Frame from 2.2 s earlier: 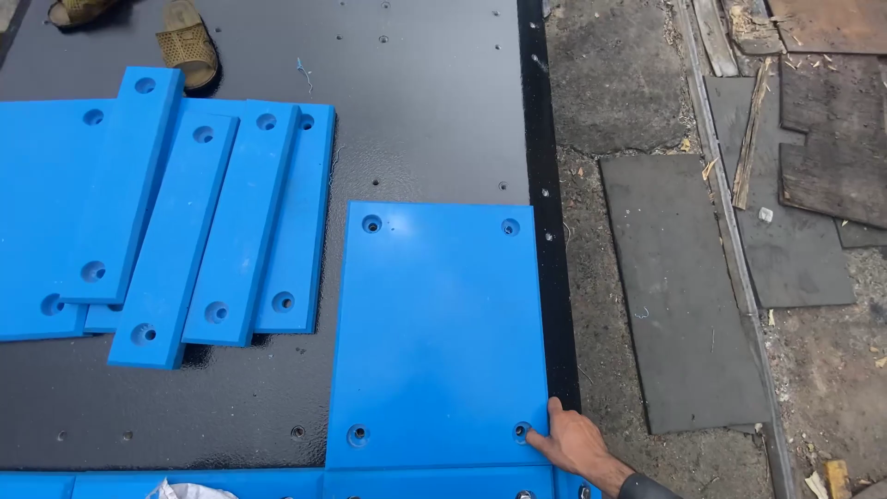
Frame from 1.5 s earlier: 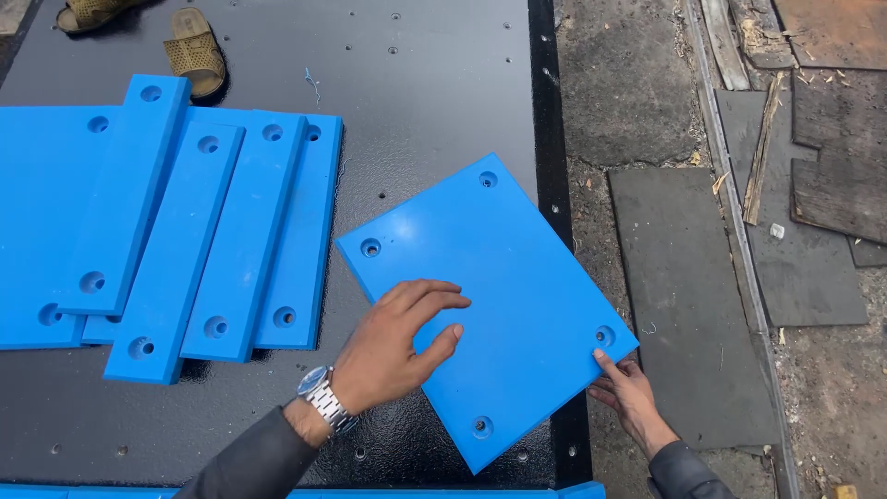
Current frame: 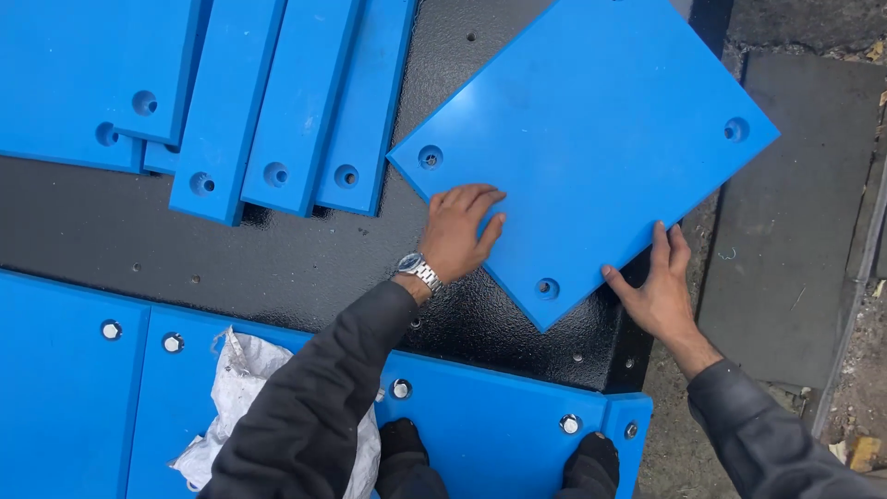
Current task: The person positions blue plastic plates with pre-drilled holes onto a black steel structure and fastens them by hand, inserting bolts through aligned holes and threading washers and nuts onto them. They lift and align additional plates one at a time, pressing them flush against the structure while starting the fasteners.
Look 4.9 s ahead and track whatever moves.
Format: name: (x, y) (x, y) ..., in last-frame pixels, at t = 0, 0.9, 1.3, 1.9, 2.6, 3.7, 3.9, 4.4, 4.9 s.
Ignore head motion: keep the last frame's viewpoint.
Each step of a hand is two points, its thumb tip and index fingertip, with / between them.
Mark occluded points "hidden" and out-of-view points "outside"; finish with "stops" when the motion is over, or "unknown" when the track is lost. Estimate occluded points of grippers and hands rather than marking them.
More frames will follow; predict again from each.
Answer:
large blue plate with four holes: (582, 146) (592, 140) (585, 153) (551, 214) (526, 226) (540, 220) (535, 204) (525, 211) (522, 215)
left hand: (493, 226)/(493, 205) (435, 162)/(427, 147) (433, 183)/(434, 152) (446, 297)/(433, 299) (415, 308)/(389, 286) (433, 349)/(390, 293) (430, 348)/(388, 295) (426, 348)/(385, 297) (420, 345)/(381, 298)
right hand: (609, 271)/(668, 222) (572, 298)/(628, 259) (562, 277)/(635, 229) (614, 335)/(654, 285) (594, 343)/(628, 331) (611, 345)/(644, 330) (609, 345)/(641, 331) (597, 348)/(628, 333) (590, 348)/(621, 336)

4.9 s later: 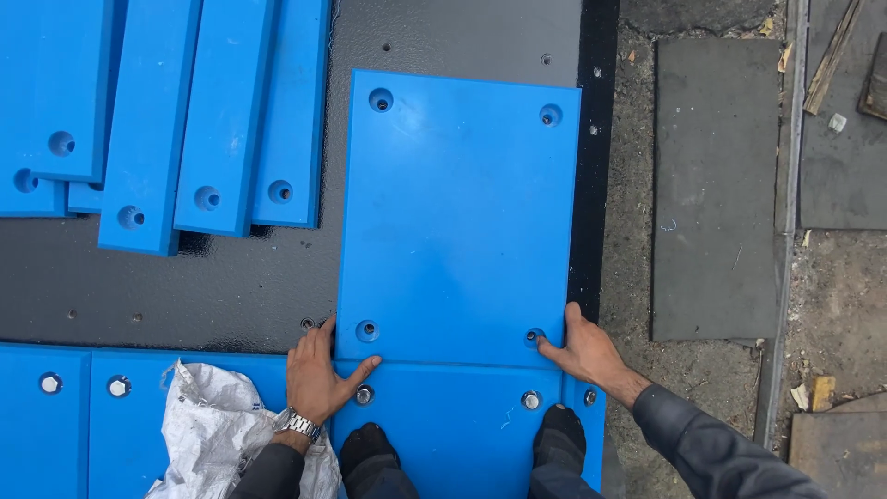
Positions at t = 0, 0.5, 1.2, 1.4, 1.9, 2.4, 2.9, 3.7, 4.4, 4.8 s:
large blue plate with four holes: (457, 222) (458, 222) (453, 222) (455, 219) (458, 227) (469, 245) stops
white woven sack: (219, 430) (219, 430) (219, 430) (219, 430) (219, 430) (213, 489) (230, 487) (293, 449) (307, 456) (215, 497)
left hand: (375, 363)/(332, 321) (362, 341)/(332, 335) (361, 340)/(331, 335) (361, 339)/(331, 334) (364, 338)/(333, 333) (217, 492)/(207, 494) outside (298, 485)/(298, 484) (322, 496)/(320, 492) outside
right hand: (540, 342)/(567, 327) (539, 344)/(565, 325) (540, 343)/(566, 326) (540, 343)/(567, 326) (542, 348)/(570, 332) (605, 291)/(616, 278) (565, 344)/(582, 328) (545, 367)/(561, 352) (529, 370)/(543, 353) (525, 370)/(536, 348)

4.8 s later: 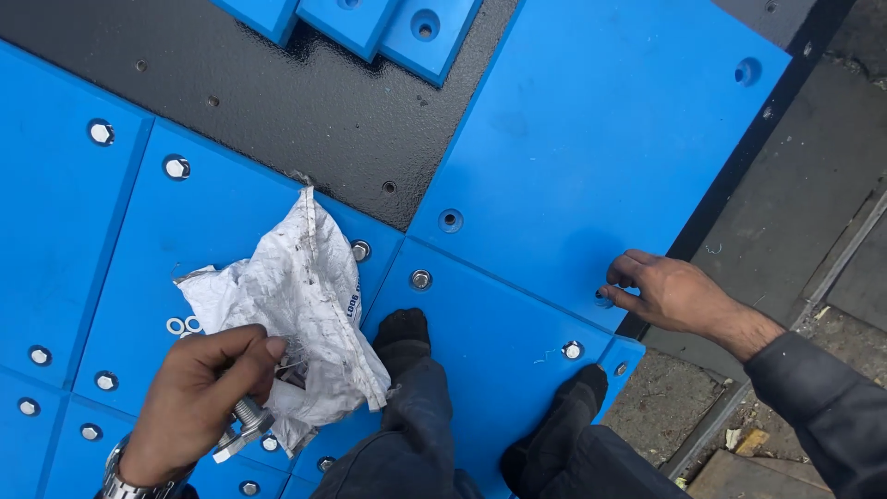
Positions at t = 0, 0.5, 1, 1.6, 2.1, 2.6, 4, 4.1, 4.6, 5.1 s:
white woven sack: (298, 312) (298, 312) (298, 312) (298, 312) (298, 312) (286, 340) (306, 311) (306, 311) (323, 389) (269, 445)
steel hex bolt: (247, 420) (561, 168) (592, 180) stops
steel hex bolt: hidden (544, 194) (580, 172) (553, 209) stops
steel hex bolt: hidden hidden hidden (460, 335) (510, 293) (555, 254) stops
bunch of flat steel washers: (183, 327) (183, 327) (183, 327) (183, 327) (183, 327) (183, 327) (183, 327) (183, 327) (183, 327) (208, 342)
left hand: (283, 339)/(265, 380) (569, 126)/(558, 157) (592, 136)/(593, 138) (436, 312)/(454, 306) (555, 285)/(570, 266) (315, 394)/(314, 393) (535, 217)/(549, 199) (531, 241)/(536, 221) (359, 415)/(361, 400) (249, 359)/(221, 352)
right hand: (607, 297)/(620, 282) (620, 274)/(631, 268) (613, 219)/(631, 167) (489, 347)/(490, 313) (584, 311)/(593, 306) (586, 332)/(594, 323) (567, 340)/(575, 335) (565, 344)/(571, 338) (578, 354)/(588, 346) (596, 369)/(603, 362)

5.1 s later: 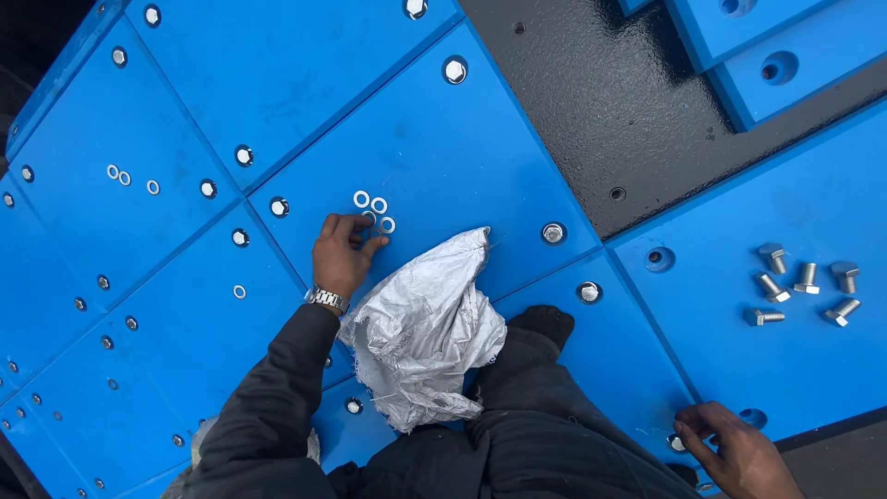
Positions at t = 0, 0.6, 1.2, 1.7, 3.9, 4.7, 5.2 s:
bunch of flat steel washers: (371, 213) (381, 219) (379, 220) (377, 212) (324, 217) (537, 246) (803, 282)
left hand: (389, 246)/(370, 227) (391, 237)/(375, 234) (380, 234)/(367, 229) (378, 207)/(355, 198) (335, 200)/(315, 193) (361, 216)/(341, 216) (796, 238)/(757, 258)
right hand: (680, 432)/(687, 429) (686, 434)/(694, 434) (686, 434)/(694, 433) (692, 439)/(699, 435) (623, 425)/(634, 414) (675, 439)/(681, 424) (708, 433)/(720, 424)

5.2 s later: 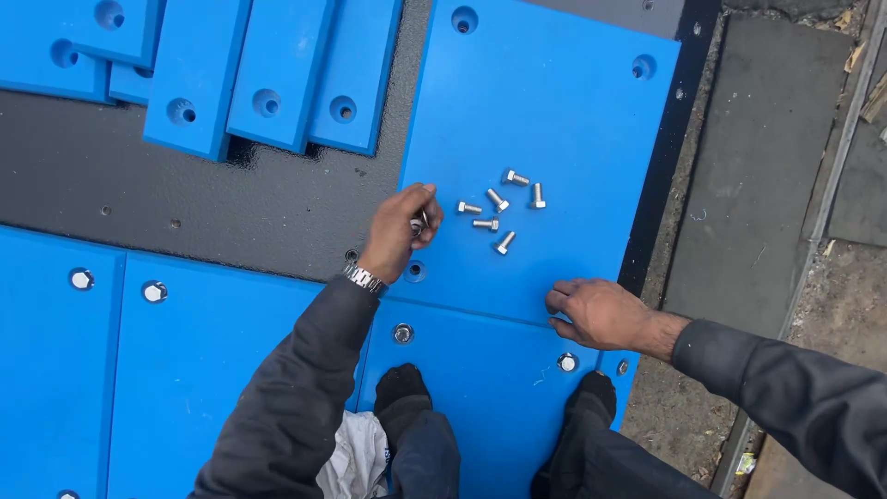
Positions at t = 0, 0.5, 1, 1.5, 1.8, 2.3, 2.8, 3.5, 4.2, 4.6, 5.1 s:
steel hex bolt: (468, 208) (468, 208) (468, 208) (468, 208) (468, 208) (468, 208) (468, 208) (468, 208) (468, 208) (468, 208) (531, 192)
bunch of flat steel washers: (417, 225) (489, 220) (529, 179) stops
steel lock washer: hidden hidden hidden hidden hidden hidden hidden hidden (575, 320) (593, 203) (617, 118)
left hand: (426, 189)/(427, 215) (505, 229)/(521, 198) (500, 367)/(504, 354) (466, 381)/(460, 359) (457, 382)/(442, 355) (568, 359)/(557, 330) (603, 367)/(601, 349) (623, 375)/(624, 359) (565, 261)/(562, 255) (472, 269)/(484, 241) (522, 218)/(506, 217)
right hand: (553, 326)/(559, 311) (710, 462)/(721, 447) outside outside outside outside outside unknown

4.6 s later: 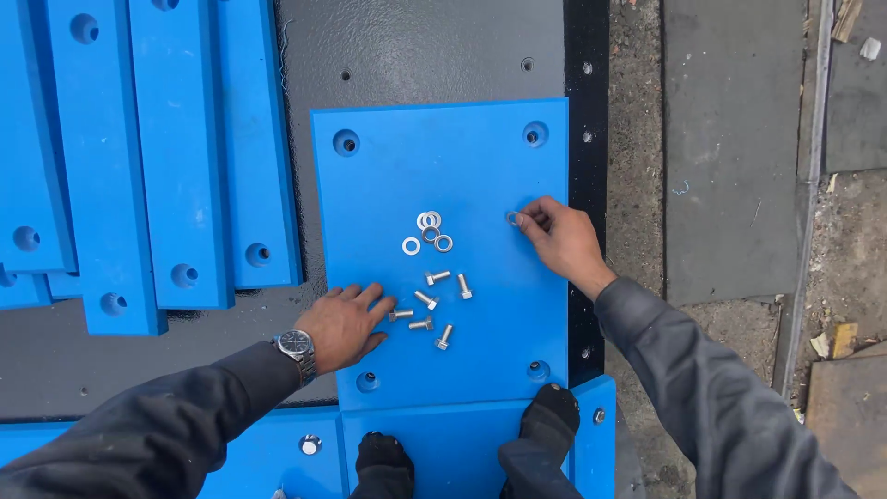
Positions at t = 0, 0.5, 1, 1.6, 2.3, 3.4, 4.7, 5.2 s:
steel hex bolt: (401, 315) (400, 269) (528, 174) (539, 101) (533, 109) hidden hidden (540, 108)
steel lock washer: (514, 218) (512, 115) (527, 118) (527, 118) hidden hidden hidden hidden
flat steel washer: (410, 245) (410, 245) (410, 245) (410, 245) (410, 245) (410, 245) (404, 228) (355, 144)
left hand: (382, 337)/(391, 299) (407, 286)/(394, 282) (462, 258)/(451, 260) (402, 256)/(395, 258) (400, 260)/(394, 262) (397, 261)/(391, 258) (402, 241)/(397, 226) (363, 162)/(360, 140)
right hand: (515, 221)/(525, 220) (507, 144)/(507, 125) (513, 195)/(512, 170) (531, 118)/(539, 99) (532, 116)/(541, 103) (533, 108)/(564, 101) (523, 108)/(549, 97) (530, 123)/(557, 140)

